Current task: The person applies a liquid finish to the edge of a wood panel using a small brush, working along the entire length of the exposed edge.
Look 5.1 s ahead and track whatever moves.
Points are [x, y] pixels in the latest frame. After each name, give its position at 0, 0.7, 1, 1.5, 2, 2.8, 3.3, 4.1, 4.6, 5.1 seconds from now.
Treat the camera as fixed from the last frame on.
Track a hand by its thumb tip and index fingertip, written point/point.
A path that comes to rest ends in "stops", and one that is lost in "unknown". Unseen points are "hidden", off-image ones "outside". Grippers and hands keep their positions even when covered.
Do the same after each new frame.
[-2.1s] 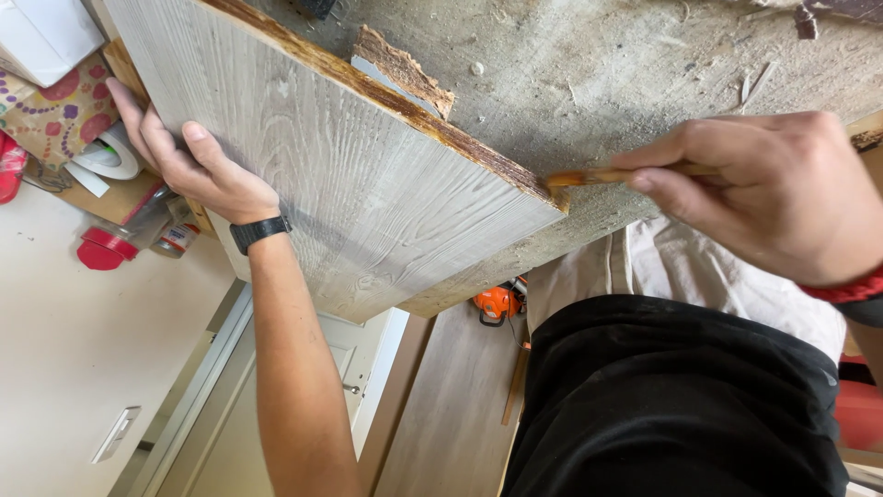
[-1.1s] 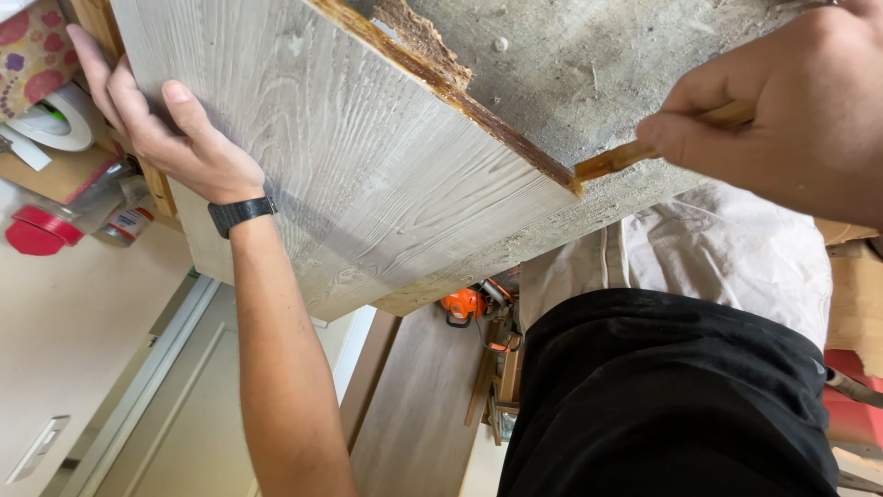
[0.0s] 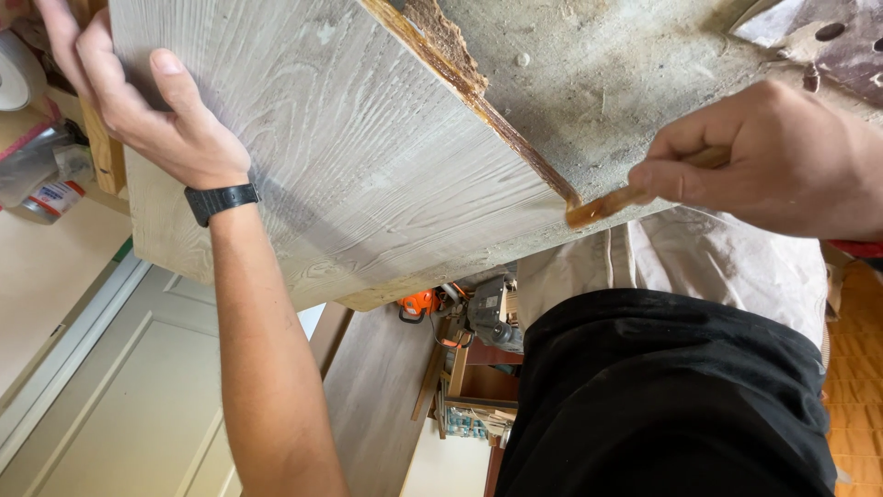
small wooden-handled brush: [635, 192] [627, 187] [629, 150] [639, 181] [636, 153] [636, 156] [631, 166] [630, 188] stops
left hand: [150, 57]/[119, 6] [148, 67]/[113, 13] [150, 65]/[120, 18] [156, 68]/[118, 19] [161, 69]/[123, 22] [161, 73]/[125, 23] [158, 71]/[120, 22] [162, 70]/[123, 23] stops
right hand: [644, 169]/[642, 186] [639, 166]/[630, 178] [627, 168]/[632, 168] [630, 179]/[637, 183] [626, 169]/[633, 172] [622, 172]/[628, 173] [618, 161]/[631, 163] [644, 207]/[634, 184] [635, 199]/[619, 189] [635, 201]/[619, 191]

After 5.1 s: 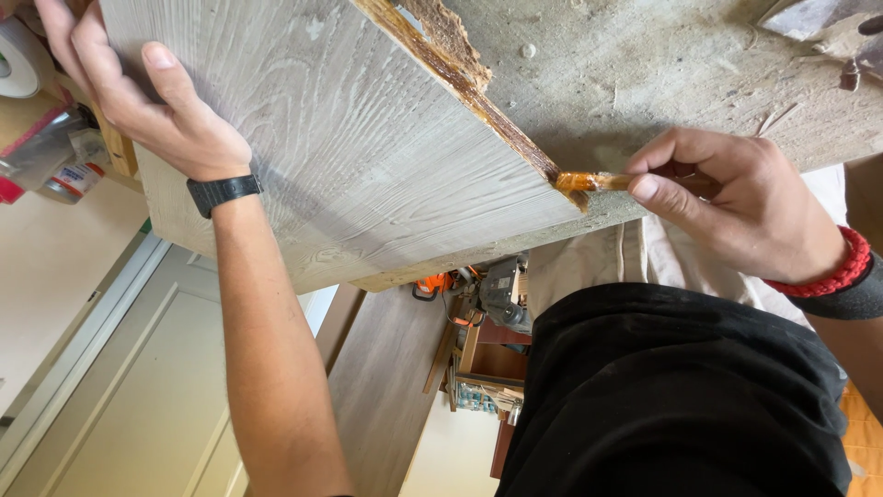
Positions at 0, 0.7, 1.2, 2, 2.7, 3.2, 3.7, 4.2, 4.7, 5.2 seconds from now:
small wooden-handled brush: [625, 181] [621, 181] [625, 177] [542, 101] [498, 147] [487, 146] [425, 83] [428, 77] [410, 71] [366, 8]
gray wood-grain panel: [331, 142] [332, 143] [333, 145] [328, 135] [328, 129] [321, 127] [316, 127] [314, 125] [306, 121] [302, 122]
left hand: [144, 55]/outside [148, 58]/outside [149, 60]/[113, 2] [151, 66]/[132, 16] stops
right hand: [635, 197]/[620, 184] [640, 185]/[618, 169] [640, 188]/[619, 174] [554, 107]/[558, 90] [506, 163]/[520, 176] [496, 161]/[510, 175] [445, 119]/[459, 135] [431, 98]/[447, 118] [407, 82]/[433, 114] [392, 13]/[422, 42]

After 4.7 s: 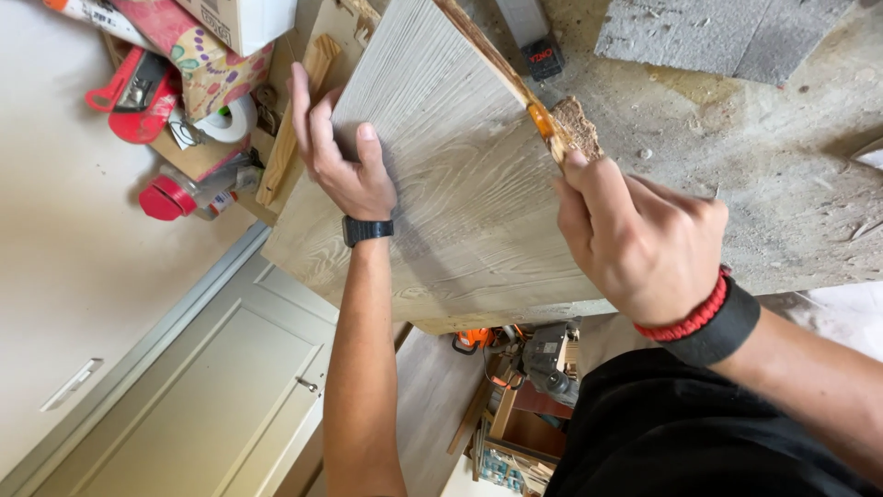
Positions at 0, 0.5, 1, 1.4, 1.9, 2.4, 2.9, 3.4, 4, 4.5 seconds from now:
small wooden-handled brush: [560, 150] [538, 105] [535, 134] [547, 129] [519, 97] [643, 113] [648, 145] [670, 202] [751, 281] [751, 251]
gray wood-grain panel: [448, 177] [445, 177] [446, 178] [441, 177] [441, 178] [452, 177] [464, 173] [473, 178] [468, 186] [449, 184]
left hand: [362, 127]/[343, 89] [362, 130]/[343, 91] [363, 129]/[347, 93] [362, 128]/[348, 92] [363, 125]/[348, 90] [366, 122]/[345, 87] [371, 113]/[349, 80] [379, 116]/[351, 76] [382, 105]/[360, 71] [383, 85]/[361, 55]
right hand: [557, 158]/[572, 183] [557, 110]/[577, 132] [542, 148]/[565, 194] [540, 136]/[567, 187] [526, 101]/[552, 154] [660, 115]/[659, 117] [685, 152]/[667, 166] [713, 205]/[712, 233] [771, 278]/[786, 307] [767, 262]/[746, 265]

